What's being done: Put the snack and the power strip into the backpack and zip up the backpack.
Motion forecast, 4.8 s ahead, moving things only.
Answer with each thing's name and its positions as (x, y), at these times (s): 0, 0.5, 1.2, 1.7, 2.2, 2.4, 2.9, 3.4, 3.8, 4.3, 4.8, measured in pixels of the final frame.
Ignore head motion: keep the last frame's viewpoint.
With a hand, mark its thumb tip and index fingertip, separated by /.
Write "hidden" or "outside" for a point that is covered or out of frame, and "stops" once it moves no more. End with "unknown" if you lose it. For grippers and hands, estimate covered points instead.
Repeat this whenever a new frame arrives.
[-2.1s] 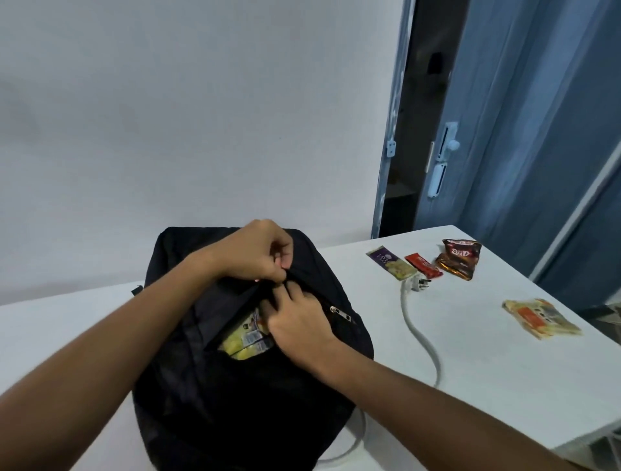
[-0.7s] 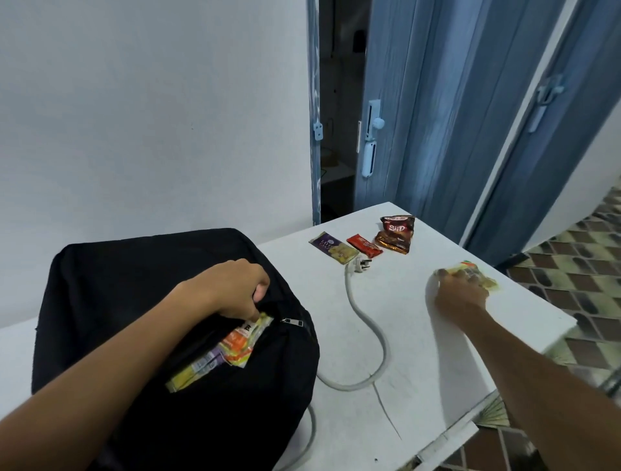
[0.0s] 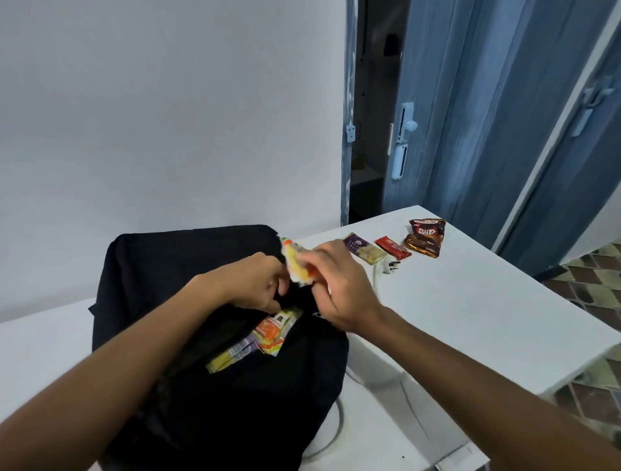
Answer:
black backpack: (218, 350) (219, 361) (216, 368) (219, 362) (220, 356) (221, 352) (229, 348) (226, 351) (226, 355) stops
yellow-orange snack packet: (297, 262) (211, 350) hidden hidden hidden hidden hidden hidden hidden hidden hidden
yellow-orange snack packet: (277, 330) (277, 330) (277, 330) (239, 310) (249, 324) (259, 319) stops
purple and green snack packet: (364, 249) (364, 249) (364, 249) (364, 249) (364, 249) (364, 249) (337, 247) (262, 246) (216, 345) hidden hidden
left hand: (279, 310)/(284, 298) (236, 287)/(238, 290) (238, 265)/(238, 268) (245, 272)/(245, 276) (246, 290)/(248, 293) (245, 289)/(248, 292) (245, 291)/(249, 292) (244, 288)/(247, 292) (249, 271)/(250, 271) (240, 283)/(241, 286) (244, 291)/(245, 294)
right hand: (317, 276)/(302, 252) (252, 352)/(227, 342) (200, 316)/(206, 305) (256, 350)/(250, 320) (266, 325)/(262, 319) (277, 283)/(272, 282) (346, 258)/(344, 253) (279, 259)/(261, 249) (231, 338)/(225, 334) (222, 348)/(210, 356) (325, 244)/(310, 244)

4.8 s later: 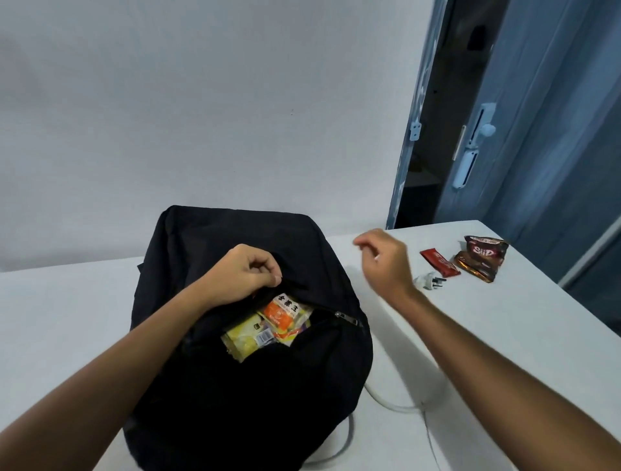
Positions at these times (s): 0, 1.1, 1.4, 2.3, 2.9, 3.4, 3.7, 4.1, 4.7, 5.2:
black backpack: (247, 340) (262, 338) (253, 338) (247, 327) (249, 330) (251, 334) (251, 334) (251, 323) (254, 320) (256, 330)
small red snack packet: (440, 262) (317, 236) (263, 331) hidden hidden hidden hidden hidden hidden hidden
brown Siip snack bag: (480, 257) (480, 257) (480, 257) (480, 257) (480, 257) (480, 257) (480, 257) (486, 253) (436, 229) (283, 271)
left hand: (277, 280)/(278, 283) (282, 276)/(287, 278) (275, 277)/(280, 278) (279, 274)/(281, 275) (286, 273)/(285, 275) (283, 276)/(286, 277) (286, 277)/(288, 277) (288, 278)/(286, 280) (291, 278)/(290, 278) (283, 275)/(293, 274)
right hand: (369, 247)/(353, 244) (340, 246)/(318, 231) (272, 329)/(264, 330) (294, 326)/(300, 315) (299, 290)/(297, 294) (304, 284)/(307, 261) (309, 294)/(306, 272) (439, 251)/(435, 239) (441, 241)/(442, 233) (297, 285)/(296, 276)

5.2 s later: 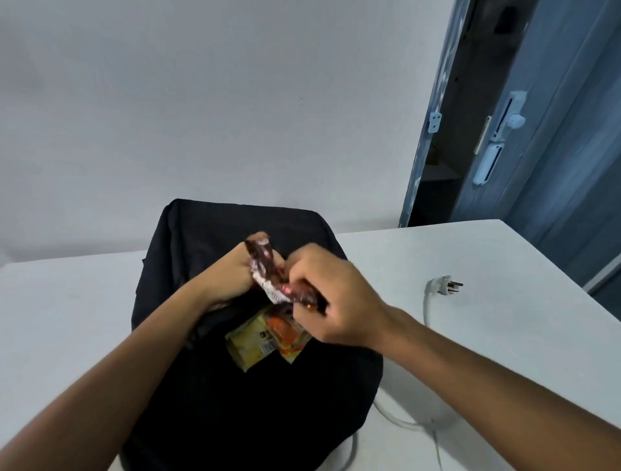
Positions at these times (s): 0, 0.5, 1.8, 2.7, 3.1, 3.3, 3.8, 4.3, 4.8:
black backpack: (250, 338) (234, 358) (234, 376) (233, 348) (51, 336) outside outside outside outside
brown Siip snack bag: (279, 277) (242, 348) hidden outside stops
white power strip with cord: hidden hidden hidden hidden hidden hidden (152, 277) (136, 274) (164, 263)
left hand: (282, 279)/(291, 279) (281, 272)/(286, 268) (269, 298)/(271, 300) (163, 296)/(162, 287) (30, 269)/(34, 248) outside outside (5, 324)/outside (179, 319)/(186, 287)
right hand: (294, 293)/(294, 283) (276, 360)/(263, 356) (281, 349)/(256, 333) (322, 262)/(328, 264) (243, 208)/(251, 221) (159, 204)/(170, 219) (88, 306)/(85, 310) (126, 302)/(132, 310) (196, 290)/(198, 284)

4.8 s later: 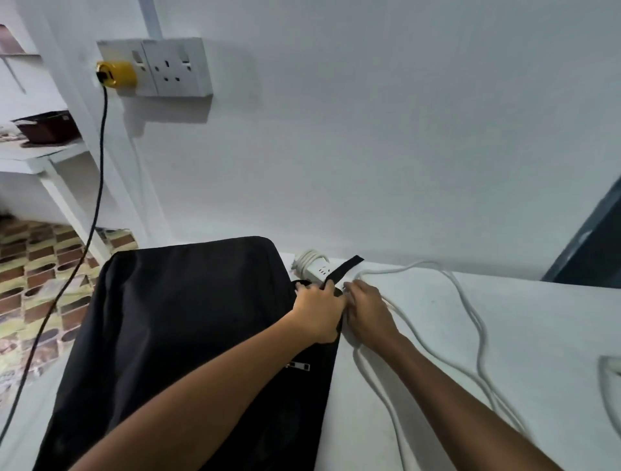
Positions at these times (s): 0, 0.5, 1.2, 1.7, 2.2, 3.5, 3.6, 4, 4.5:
black backpack: (189, 364) (188, 346) (234, 399) stops
white power strip with cord: (325, 272) (356, 278) (476, 316) (485, 349) (484, 355) (510, 248) (506, 249) (539, 305) (543, 290)
left hand: (331, 327)/(335, 297) (319, 318)/(311, 299) (441, 294)/(439, 297) (456, 343)/(430, 322) (452, 350)/(423, 323) (452, 239)/(419, 230) (462, 236)/(436, 222) (495, 270)/(474, 247) (510, 279)/(495, 279)
right hand: (351, 304)/(345, 297) (371, 296)/(374, 281) (507, 333)/(514, 327) (519, 370)/(499, 340) (508, 374)/(494, 367) (593, 353)/(546, 324) (569, 343)/(544, 318) (591, 271)/(608, 267) (500, 292)/(506, 289)

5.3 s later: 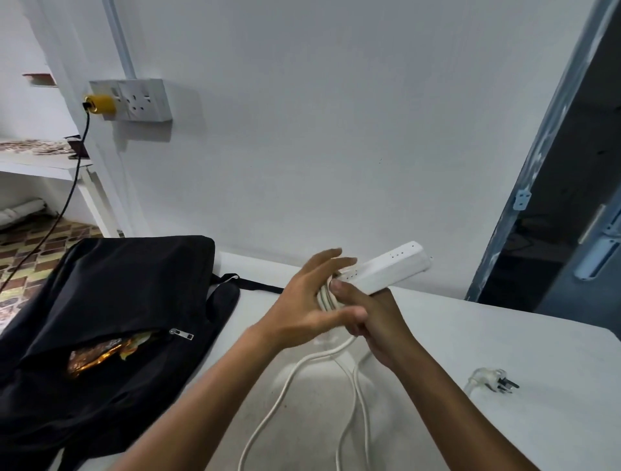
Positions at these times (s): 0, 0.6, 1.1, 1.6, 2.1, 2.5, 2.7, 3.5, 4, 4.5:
white power strip with cord: (374, 274) (337, 245) (303, 273) (360, 322) (336, 269) (293, 303) (320, 333) (328, 278) (306, 251) (306, 266)
left hand: (368, 310)/(359, 263) (332, 259)/(313, 255) (302, 278)/(289, 258) (327, 317)/(333, 255) (322, 281)/(309, 270) (303, 308)/(290, 285) (303, 331)/(299, 315) (299, 259)/(316, 287) (285, 254)/(281, 261) (304, 281)/(295, 262)
right hand: (330, 284)/(326, 285) (338, 292)/(324, 285) (321, 329)/(306, 323) (362, 255)/(365, 263) (339, 317)/(327, 318) (324, 334)/(312, 324) (364, 283)/(373, 276) (331, 308)/(324, 309) (328, 324)/(316, 317) (331, 309)/(318, 297)

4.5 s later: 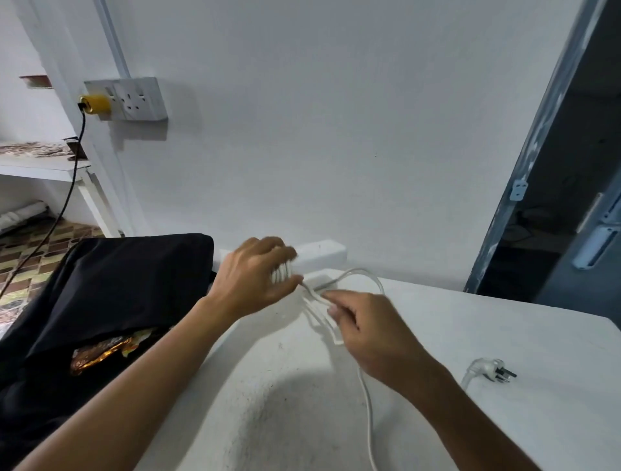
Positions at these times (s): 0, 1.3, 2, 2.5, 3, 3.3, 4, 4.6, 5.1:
white power strip with cord: (303, 259) (343, 291) (326, 296) (333, 292) (326, 278) (305, 228) (318, 323) (326, 264) (324, 274)
left hand: (302, 274)/(293, 255) (315, 278)/(338, 290) (297, 271)/(339, 306) (313, 283)/(324, 301) (314, 289)/(310, 288) (299, 242)/(286, 239) (306, 327)/(309, 300) (295, 255)/(317, 277) (299, 258)/(335, 287)
right hand: (328, 300)/(315, 289) (347, 313)/(358, 311) (316, 312)/(321, 303) (316, 313)/(329, 316) (323, 311)/(321, 304) (316, 339)/(302, 318) (369, 274)/(369, 268) (326, 302)/(332, 325) (342, 311)/(329, 298)

